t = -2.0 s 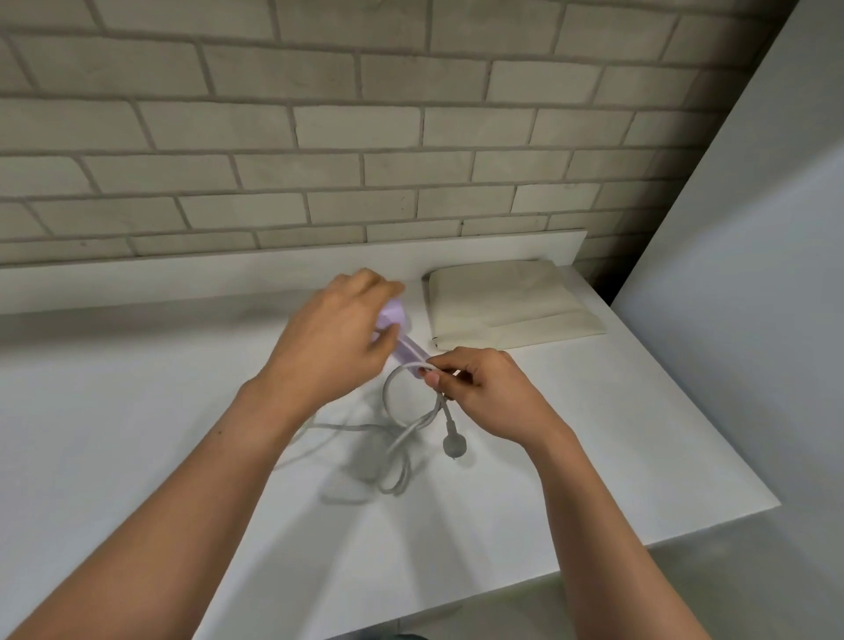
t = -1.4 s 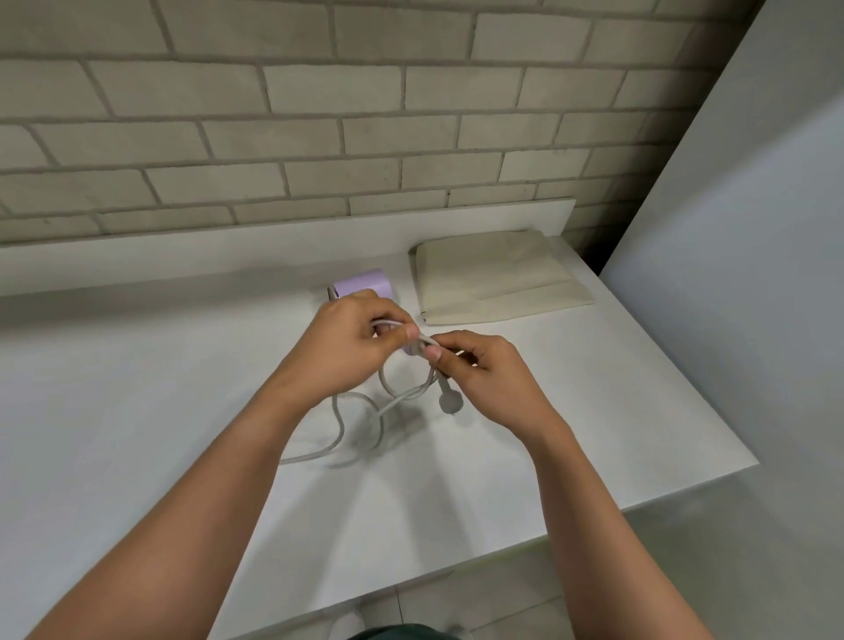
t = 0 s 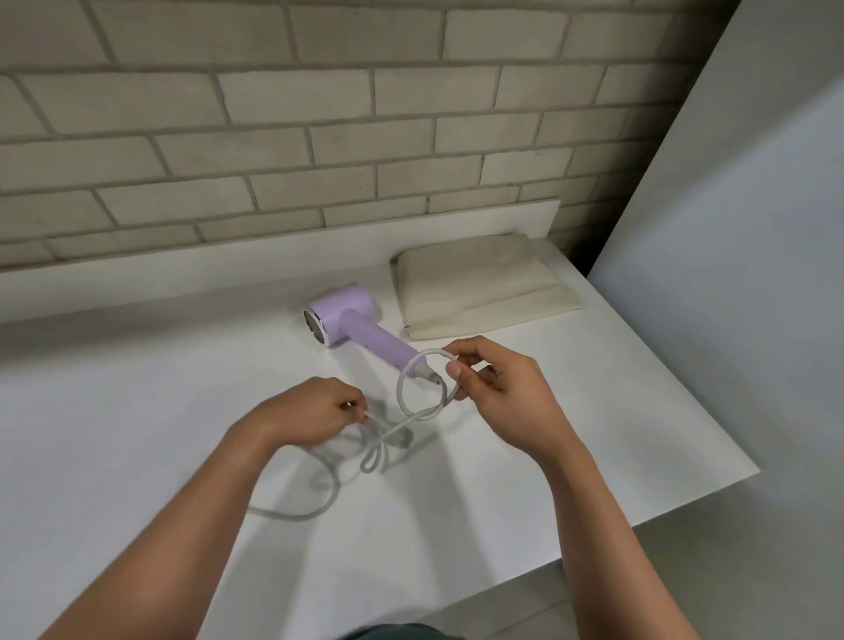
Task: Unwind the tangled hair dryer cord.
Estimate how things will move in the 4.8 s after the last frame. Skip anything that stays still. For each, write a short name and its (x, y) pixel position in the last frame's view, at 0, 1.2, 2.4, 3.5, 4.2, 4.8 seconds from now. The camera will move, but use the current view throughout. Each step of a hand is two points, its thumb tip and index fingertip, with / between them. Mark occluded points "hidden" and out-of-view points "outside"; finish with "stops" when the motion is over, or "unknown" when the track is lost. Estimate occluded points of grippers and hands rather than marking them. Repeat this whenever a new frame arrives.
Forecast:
grey power cord with plug: (389, 429) (399, 393) (401, 398) (395, 403) (415, 388) (396, 385)
left hand: (355, 408)/(364, 424) (405, 400)/(407, 367) (388, 349)/(389, 364) (392, 345)/(398, 363) (379, 347)/(384, 363) (388, 339)/(397, 353)
right hand: (453, 363)/(445, 359) (460, 367)/(454, 354) (418, 386)/(418, 370) (430, 357)/(423, 341) (530, 365)/(509, 347) (405, 373)/(397, 359)

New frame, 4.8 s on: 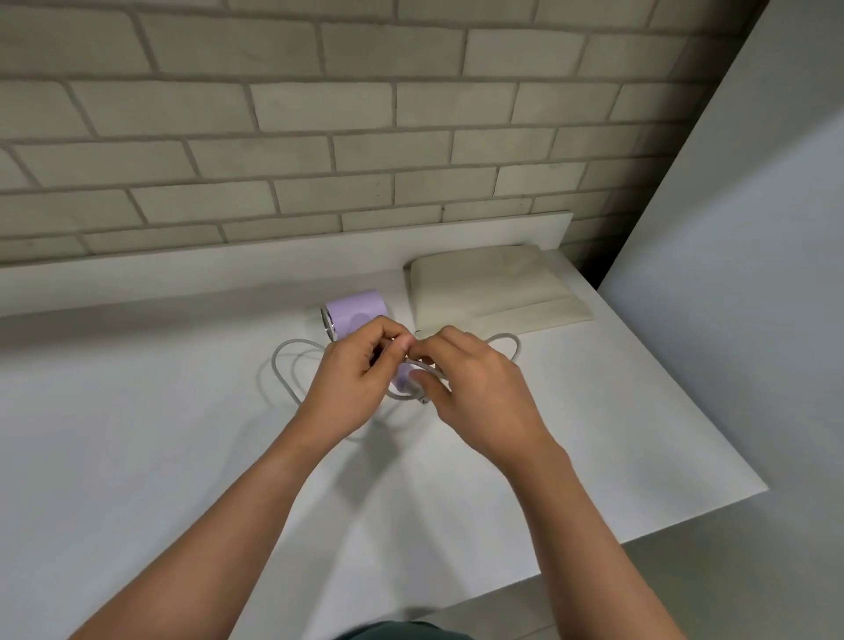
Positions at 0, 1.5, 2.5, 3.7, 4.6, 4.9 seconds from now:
grey power cord with plug: (409, 383) (419, 403) (425, 415) (444, 390) (457, 399) (463, 397)
left hand: (403, 339)/(411, 352) (404, 371)/(403, 387) (415, 371)/(417, 372) (419, 381)/(427, 373) (423, 389)/(423, 379) (417, 373)/(425, 379)
right hand: (418, 372)/(411, 358) (499, 296)/(494, 290) (424, 353)/(419, 351) (492, 268)/(488, 262) (472, 309)/(466, 300) (530, 306)/(519, 270)

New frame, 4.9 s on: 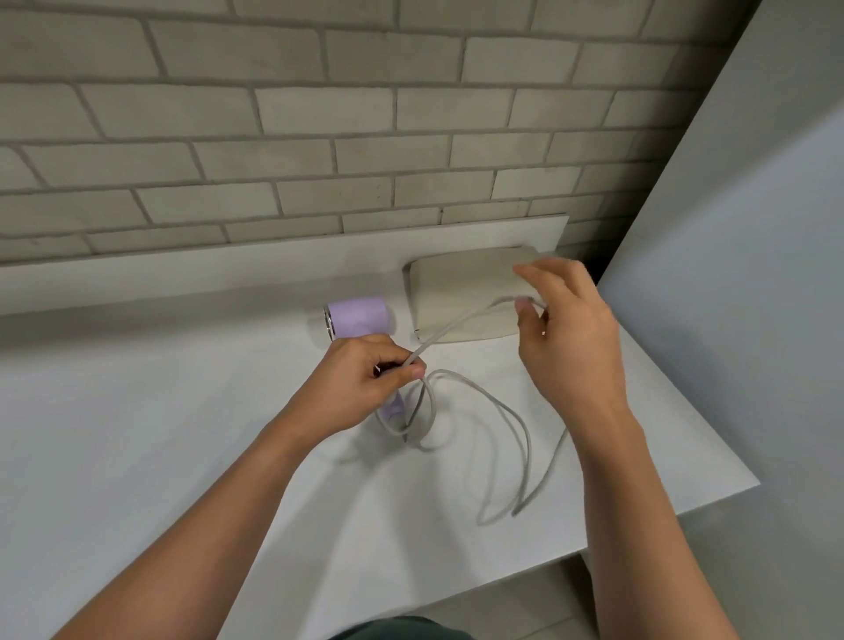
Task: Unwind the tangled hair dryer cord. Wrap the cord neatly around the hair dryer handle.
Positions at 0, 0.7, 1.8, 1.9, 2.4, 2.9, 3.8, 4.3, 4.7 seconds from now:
purple hair dryer: (364, 327) (364, 327) (364, 327) (364, 327) (364, 327) (364, 327) (364, 327) (381, 347) (370, 361)
grey power cord with plug: (462, 389) (469, 395) (524, 429) (532, 426) (545, 437) (536, 425) (560, 426) (536, 425) (552, 414)
left hand: (417, 367)/(425, 372) (429, 388)/(430, 359) (415, 413)/(434, 432) (425, 427)/(444, 444) (459, 435)/(480, 439) (464, 446)/(467, 463) (376, 414)/(400, 386) (389, 379)/(408, 356) (417, 388)/(437, 360)
right hand: (526, 301)/(516, 267) (470, 312)/(464, 308) (568, 386)/(563, 370) (564, 396)/(563, 361) (465, 405)/(452, 403) (535, 369)/(537, 375) (492, 444)/(494, 440) (477, 416)/(479, 411) (458, 392)/(460, 375)

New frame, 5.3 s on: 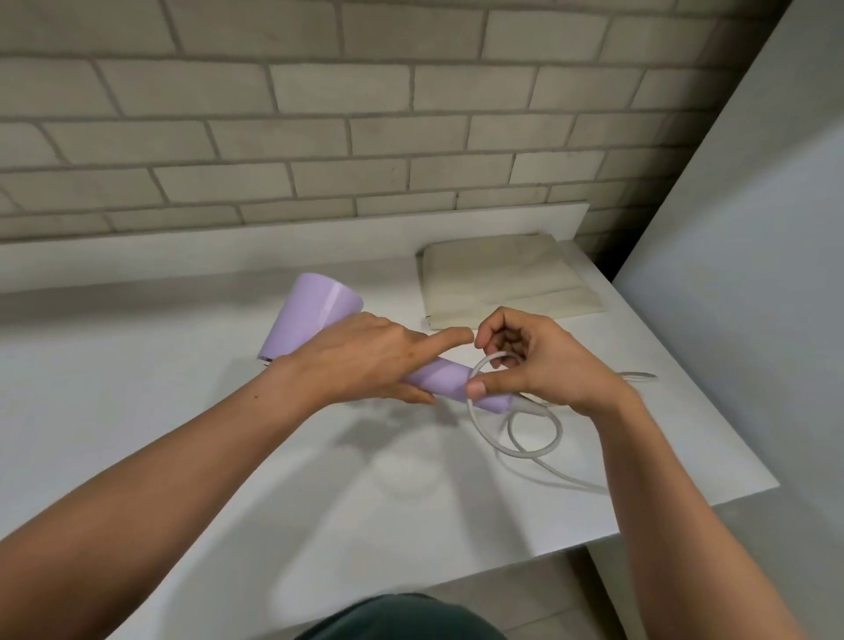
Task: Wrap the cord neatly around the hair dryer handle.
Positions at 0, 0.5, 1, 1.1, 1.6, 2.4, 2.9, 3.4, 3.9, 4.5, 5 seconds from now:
purple hair dryer: (369, 350) (385, 359) (338, 314) (330, 326) (360, 357) (350, 311) (331, 330) (356, 334) (347, 334) (344, 334) (373, 339)
grey power cord with plug: (534, 422) (542, 428) (566, 406) (564, 408) (530, 411) (548, 413) (543, 420) (495, 411) (484, 426) (527, 429) (524, 432)
left hand: (438, 389)/(470, 327) (441, 397)/(502, 364) (408, 332)/(444, 284) (397, 341)/(437, 301) (403, 378)/(448, 358) (406, 328)/(461, 281) (389, 343)/(445, 312) (402, 355)/(425, 320) (403, 349)/(444, 310) (403, 364)/(417, 336) (381, 280)/(335, 219)
right hand: (471, 394)/(481, 351) (489, 365)/(500, 343) (471, 381)/(454, 373) (456, 401)/(445, 392) (461, 350)/(458, 347) (454, 369)/(437, 362) (451, 323)/(438, 320) (443, 315)/(425, 315) (466, 376)/(433, 311) (421, 385)/(415, 330) (442, 375)/(450, 349)

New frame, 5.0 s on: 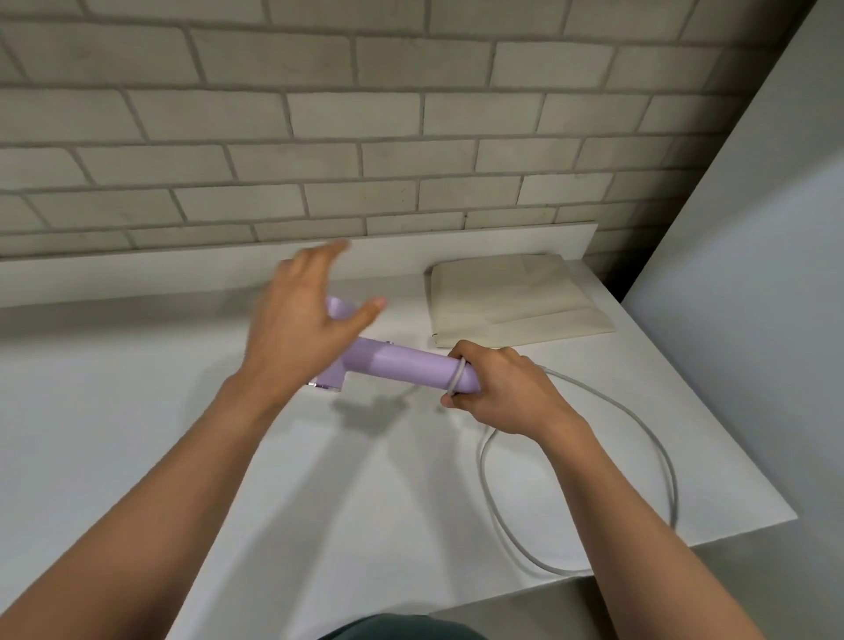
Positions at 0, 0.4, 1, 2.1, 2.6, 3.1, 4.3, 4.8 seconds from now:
purple hair dryer: (376, 359) (382, 356) (395, 333) (387, 364) (385, 330) (359, 298) (395, 334) (357, 312)
grey power cord with plug: (527, 455) (529, 463) (531, 417) (475, 387) (522, 382) (474, 360) (497, 367) (451, 360)
left hand: (386, 300)/(343, 240) (368, 331)/(350, 324) (362, 305)/(355, 300) (367, 337)/(340, 319) (349, 303)/(341, 297) (327, 272)/(303, 279) (365, 306)/(352, 298) (339, 290)/(294, 287)
right hand: (446, 394)/(454, 369) (449, 428)/(449, 378) (473, 374)/(454, 366) (467, 328)/(461, 323) (472, 361)/(459, 332) (429, 387)/(409, 361) (477, 335)/(460, 315) (455, 389)/(433, 388)

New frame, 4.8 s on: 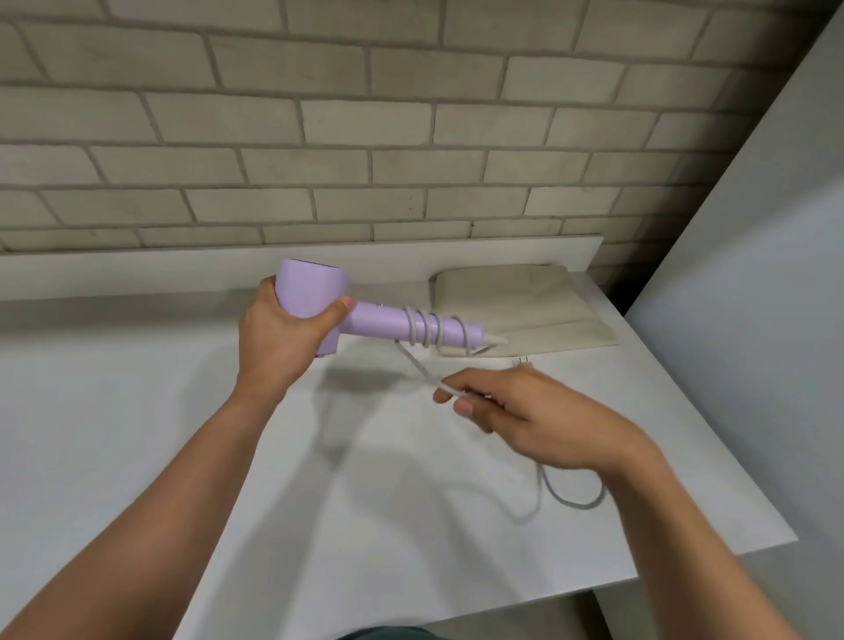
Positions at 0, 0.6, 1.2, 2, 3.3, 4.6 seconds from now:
purple hair dryer: (363, 318) (416, 365) (407, 300) (408, 360) (401, 310) (418, 292)
grey power cord with plug: (455, 369) (489, 390) (471, 326) (467, 384) (483, 360) (470, 309)
left hand: (346, 296)/(301, 291) (394, 335)/(371, 296) (379, 274)/(354, 270) (396, 338)/(360, 292) (402, 306)/(348, 257) (379, 274)/(359, 270)
right hand: (459, 399)/(436, 398) (510, 300)/(497, 295) (433, 377)/(420, 369) (503, 284)/(501, 283) (483, 355)/(479, 363) (424, 375)/(405, 343)

